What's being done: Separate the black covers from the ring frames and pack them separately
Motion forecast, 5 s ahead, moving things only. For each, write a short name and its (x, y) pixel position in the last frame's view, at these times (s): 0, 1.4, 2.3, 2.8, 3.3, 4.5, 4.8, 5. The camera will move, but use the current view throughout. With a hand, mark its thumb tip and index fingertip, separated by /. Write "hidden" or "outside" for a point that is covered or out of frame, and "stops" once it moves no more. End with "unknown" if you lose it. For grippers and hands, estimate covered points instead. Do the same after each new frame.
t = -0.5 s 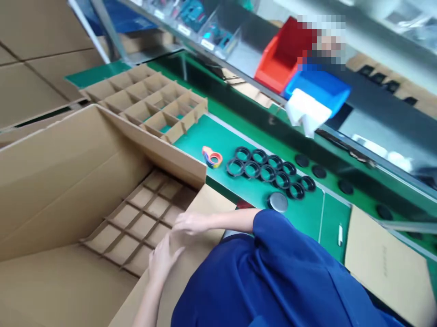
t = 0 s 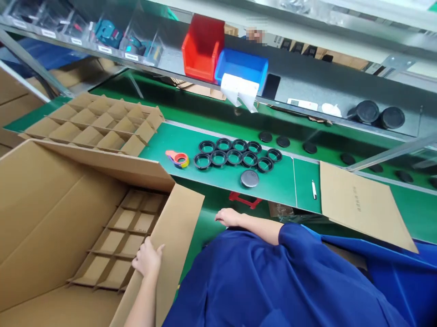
black round vent cover: (265, 137) (260, 135) (236, 151) (230, 154) (220, 156) (200, 141) stops
black round vent cover: (283, 142) (283, 142) (283, 142) (283, 142) (283, 142) (271, 136) (270, 141) (258, 137)
left hand: (159, 244)/(147, 240) (255, 164)/(253, 164) (228, 140)/(236, 138) (220, 143)/(231, 142) (213, 145)/(224, 145) (210, 135)/(205, 131) (211, 131)/(205, 127) (229, 134)/(225, 134)
right hand: (219, 222)/(215, 223) (263, 132)/(263, 134) (248, 141)/(241, 141) (243, 135)/(232, 145) (227, 158)/(221, 149) (261, 130)/(261, 130) (275, 132)/(274, 134) (262, 132)/(266, 136)

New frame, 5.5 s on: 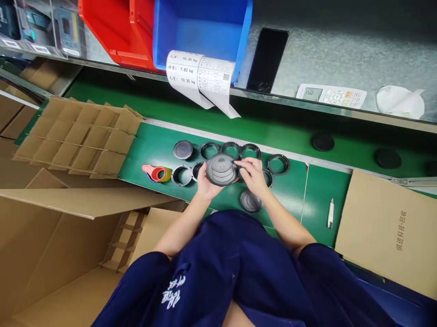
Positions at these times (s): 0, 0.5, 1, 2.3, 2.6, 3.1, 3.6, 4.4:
black round vent cover: (221, 169) (219, 175) (209, 171) (203, 144) stops
black round vent cover: (322, 142) (322, 142) (322, 142) (314, 145) (295, 135) (223, 169) (216, 188) (187, 188)
left hand: (207, 162)/(224, 158) (202, 168)/(221, 165) (195, 165)/(210, 162) (208, 137)/(201, 129) (216, 149)/(212, 147) (207, 160)/(227, 159) (189, 181)/(215, 172) (166, 193)/(182, 188)
right hand: (239, 170)/(235, 165) (229, 161)/(219, 167) (209, 182)/(206, 169) (314, 132)/(315, 135) (293, 132)/(293, 138) (241, 170)/(237, 169) (221, 178)/(212, 183) (184, 204)/(175, 180)

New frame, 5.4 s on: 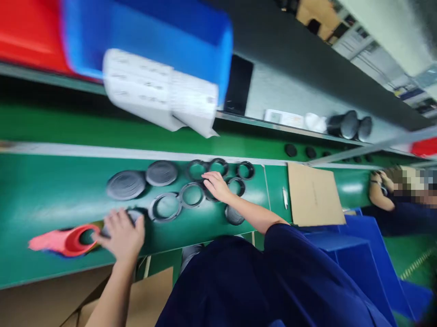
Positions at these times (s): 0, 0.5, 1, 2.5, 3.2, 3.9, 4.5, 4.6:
black round vent cover: (126, 221) (126, 224) (126, 228) (126, 228) (126, 228) (126, 228) (123, 232) (134, 233)
black round vent cover: (291, 150) (291, 150) (282, 146) (188, 237) (170, 219) (181, 220) outside outside
right hand: (206, 179)/(203, 176) (295, 153)/(293, 154) (283, 145)/(284, 148) unknown

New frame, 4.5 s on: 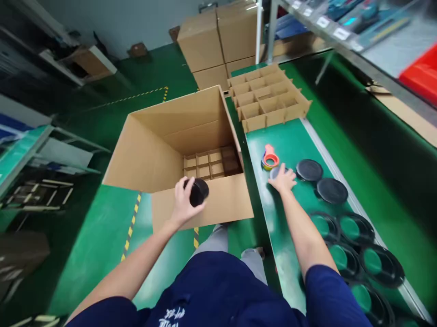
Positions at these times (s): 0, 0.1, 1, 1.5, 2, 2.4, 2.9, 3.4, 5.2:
black round vent cover: (309, 170) (309, 170) (309, 170) (309, 170) (309, 170) (313, 167) (230, 180) (208, 152) (221, 161)
black round vent cover: (332, 190) (332, 190) (332, 190) (332, 190) (332, 190) (338, 191) (264, 209) (219, 149) (234, 159)
black round vent cover: (279, 173) (280, 179) (202, 160) stops
black round vent cover: (198, 192) (181, 180) (190, 162) stops
left hand: (204, 202)/(194, 179) (190, 188)/(176, 168) (196, 164)/(192, 158) (194, 160)/(192, 158) (235, 176)/(238, 179) (309, 181)/(323, 163) (220, 200)/(248, 178) (211, 159)/(211, 148) (279, 287)/(305, 283)
right hand: (269, 180)/(286, 167) (270, 183)/(289, 171) (199, 165)/(201, 157) (195, 167)/(198, 164) (273, 178)/(278, 174) (326, 193)/(356, 183) (265, 227)/(264, 198) (217, 156)/(223, 144) (322, 305)/(325, 326)

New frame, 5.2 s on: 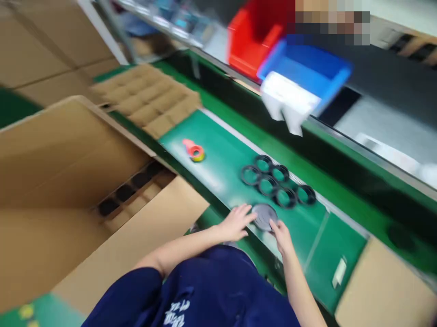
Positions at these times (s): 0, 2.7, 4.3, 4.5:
left hand: (247, 235)/(257, 217) (288, 250)/(297, 233) (263, 276)/(263, 271) (264, 256)/(263, 256)
right hand: (268, 219)/(277, 230) (320, 299)/(321, 293) unknown

